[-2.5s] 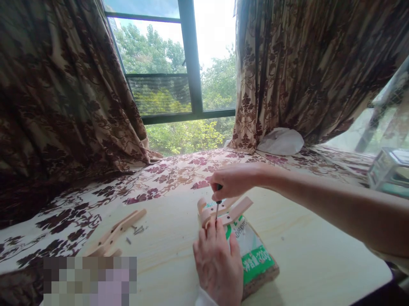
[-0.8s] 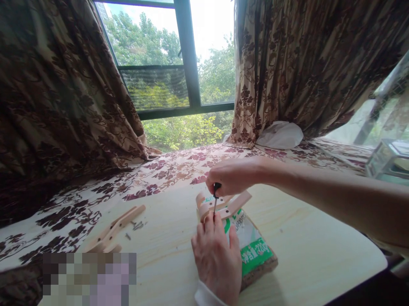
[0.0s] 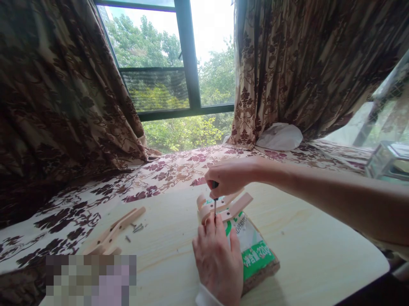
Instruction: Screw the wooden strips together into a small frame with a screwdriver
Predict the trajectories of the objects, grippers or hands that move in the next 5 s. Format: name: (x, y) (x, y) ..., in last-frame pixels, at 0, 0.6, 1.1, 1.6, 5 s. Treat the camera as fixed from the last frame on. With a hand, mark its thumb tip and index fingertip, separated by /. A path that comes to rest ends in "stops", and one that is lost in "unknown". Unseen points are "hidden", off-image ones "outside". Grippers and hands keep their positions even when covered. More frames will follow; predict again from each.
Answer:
right hand: (215, 196)/(213, 191) (217, 191)/(214, 194) (213, 194)/(212, 195) (222, 196)/(215, 198) (205, 188)/(213, 190)

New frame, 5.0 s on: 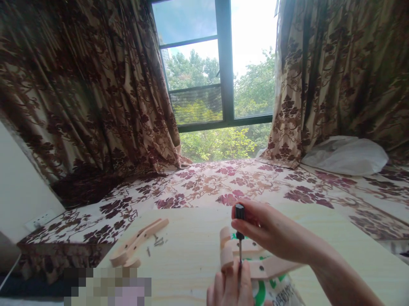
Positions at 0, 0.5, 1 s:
small black-handled screwdriver: (240, 229) (244, 231) (245, 237)
right hand: (234, 222)/(244, 228) (238, 225)/(240, 223) (240, 229)/(245, 235)

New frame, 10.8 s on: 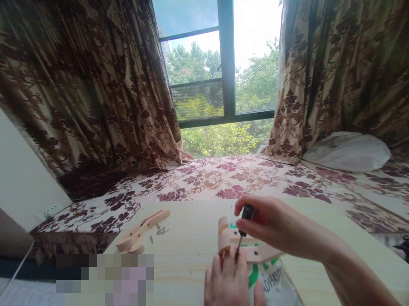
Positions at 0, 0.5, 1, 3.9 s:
right hand: (237, 224)/(241, 226) (241, 228)/(240, 228) (240, 229)/(232, 223) (234, 219)/(237, 222)

